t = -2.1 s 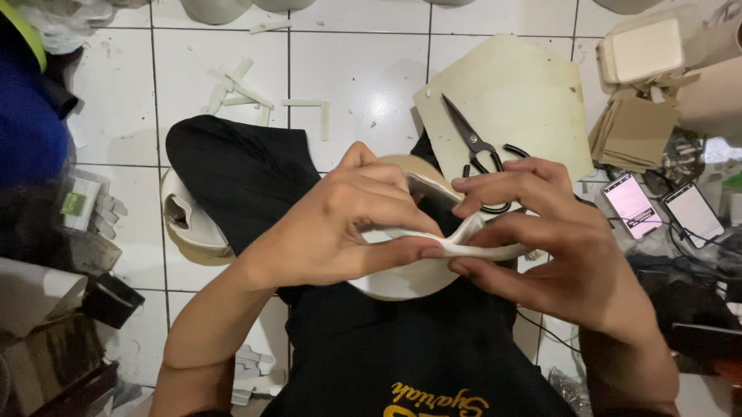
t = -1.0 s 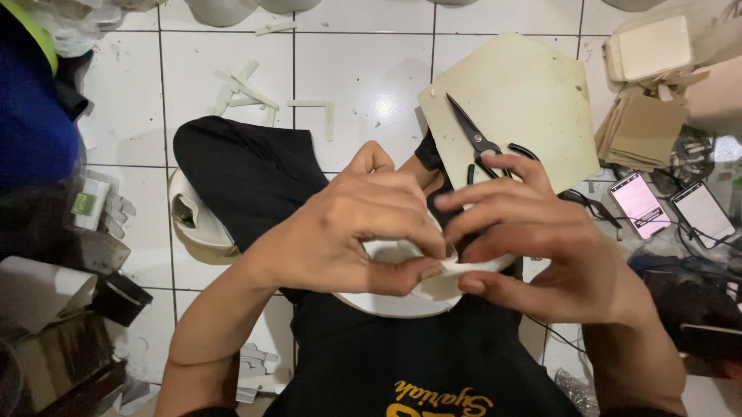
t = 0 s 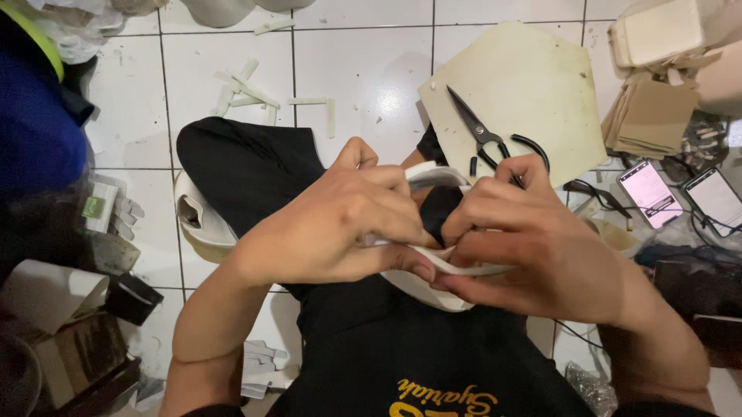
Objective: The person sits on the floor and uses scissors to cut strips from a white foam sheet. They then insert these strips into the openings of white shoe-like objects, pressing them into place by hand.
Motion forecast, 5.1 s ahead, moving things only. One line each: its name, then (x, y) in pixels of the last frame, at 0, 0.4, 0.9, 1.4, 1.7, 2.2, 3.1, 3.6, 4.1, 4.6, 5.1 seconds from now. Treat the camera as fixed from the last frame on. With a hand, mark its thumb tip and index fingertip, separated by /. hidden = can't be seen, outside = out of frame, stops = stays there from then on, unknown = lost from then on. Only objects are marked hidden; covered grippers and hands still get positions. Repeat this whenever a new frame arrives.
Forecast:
white shoe-like foam shell: (431, 249) (431, 260) (438, 260) (428, 241) (438, 241) (440, 239) (389, 192) (392, 178) (399, 181) (364, 181) (351, 180)
black scissors: (485, 137) (485, 137) (485, 137) (485, 137) (485, 137) (485, 137) (499, 140) (461, 207) (458, 209) (453, 186) (495, 166)
white foam strip: (473, 269) (471, 281) (479, 266) (467, 256) (469, 247) (466, 234) (436, 132) (463, 109) (468, 95) (440, 65) (440, 65)
left hand: (428, 276)/(438, 262) (426, 281)/(436, 277) (434, 286)/(429, 279) (432, 271)/(426, 268) (437, 267)/(440, 254) (440, 265)/(432, 250) (365, 170)/(363, 169) (381, 163)/(379, 161) (397, 165)/(392, 166) (337, 154)/(336, 152) (334, 168)/(319, 175)
right hand: (434, 289)/(463, 281) (442, 319)/(452, 292) (442, 296)/(463, 281) (437, 287)/(452, 265) (438, 268)/(464, 258) (446, 258)/(461, 250) (502, 193)/(523, 173) (457, 256)/(471, 213) (453, 276)/(463, 228) (441, 222)/(446, 207) (491, 204)/(514, 184)

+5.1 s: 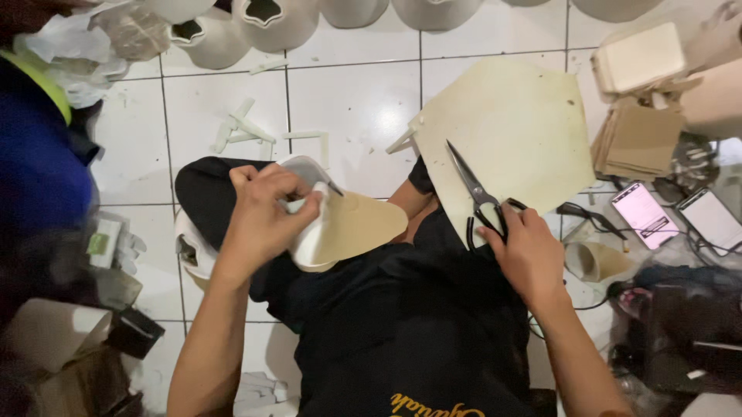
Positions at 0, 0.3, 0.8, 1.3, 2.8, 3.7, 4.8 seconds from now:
white shoe-like foam shell: (339, 220) (387, 250) (431, 221) (386, 200) (413, 200) (460, 120) outside
left hand: (321, 209)/(307, 217) (407, 277)/(389, 240) (384, 273)/(391, 162) (351, 217)/(354, 166) (335, 179)/(353, 168) (491, 79)/(475, 58) outside
right hand: (480, 235)/(504, 213) (397, 260)/(391, 224) (491, 182)/(462, 179) (404, 252)/(460, 171) (530, 186)/(486, 172) (488, 142)/(467, 111) (506, 228)/(515, 212)

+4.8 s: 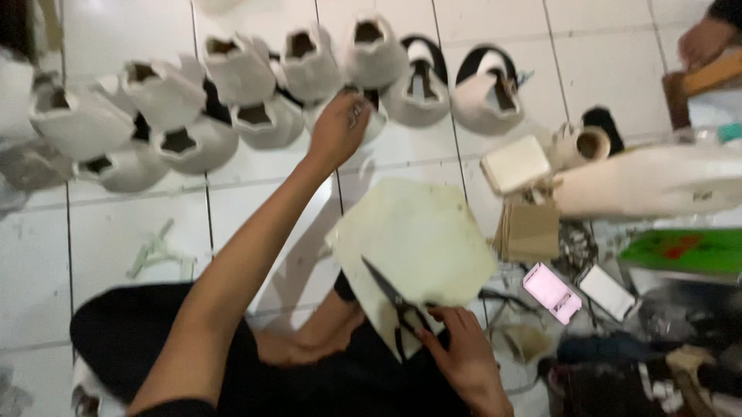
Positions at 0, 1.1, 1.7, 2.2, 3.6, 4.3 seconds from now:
black scissors: (402, 308) (416, 303) (418, 303) (415, 299) (501, 378) (537, 311)
white foam sheet: (413, 253) (413, 253) (413, 253) (413, 253) (516, 240) (433, 261)
white foam strip: hidden (340, 235) (293, 259) (254, 278) stops
left hand: (372, 114)/(366, 116) (348, 245)/(349, 238) (355, 238)/(353, 235) (316, 255)/(314, 267) (403, 300)/(451, 301) (363, 292)/(369, 278)
right hand: (424, 336)/(431, 316) (421, 328)/(434, 319) (420, 329)/(434, 320) (419, 327)/(433, 320) (514, 342)/(492, 337) (487, 310)/(518, 317)

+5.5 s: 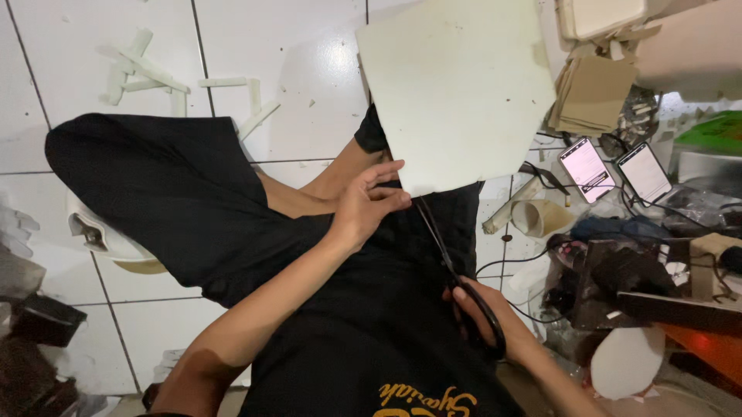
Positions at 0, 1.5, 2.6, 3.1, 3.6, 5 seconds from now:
black scissors: (454, 278) (439, 253) (436, 238) (435, 224) (431, 209) (418, 167)
white foam sheet: (458, 93) (457, 96) (458, 95) (458, 91) (454, 89) (460, 70)
left hand: (409, 201)/(405, 171) (415, 199)/(405, 172) (417, 184)/(401, 157) (411, 173)/(395, 146) (407, 161)/(390, 133) (397, 128)/(374, 104)
right hand: (457, 295)/(447, 308) (436, 269)/(438, 287) (433, 249)/(433, 276) (429, 236)/(436, 269) (428, 219)/(434, 258) (417, 171)/(425, 220)

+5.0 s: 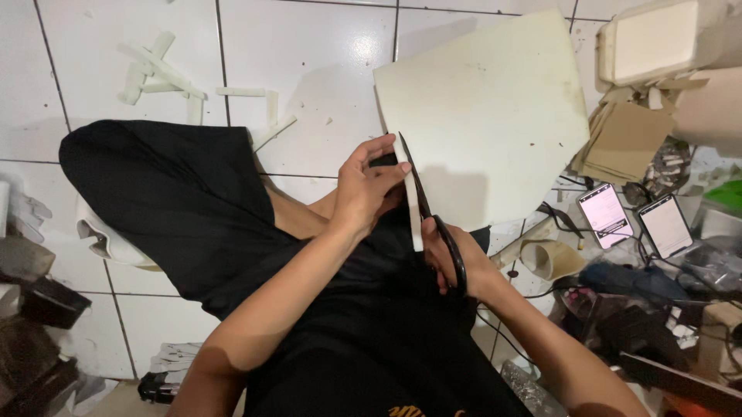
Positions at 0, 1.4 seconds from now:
black scissors: (428, 215) (413, 184)
left hand: (411, 172)/(390, 142) (391, 129)/(372, 100)
right hand: (426, 221)/(430, 270) (414, 188)/(419, 243)

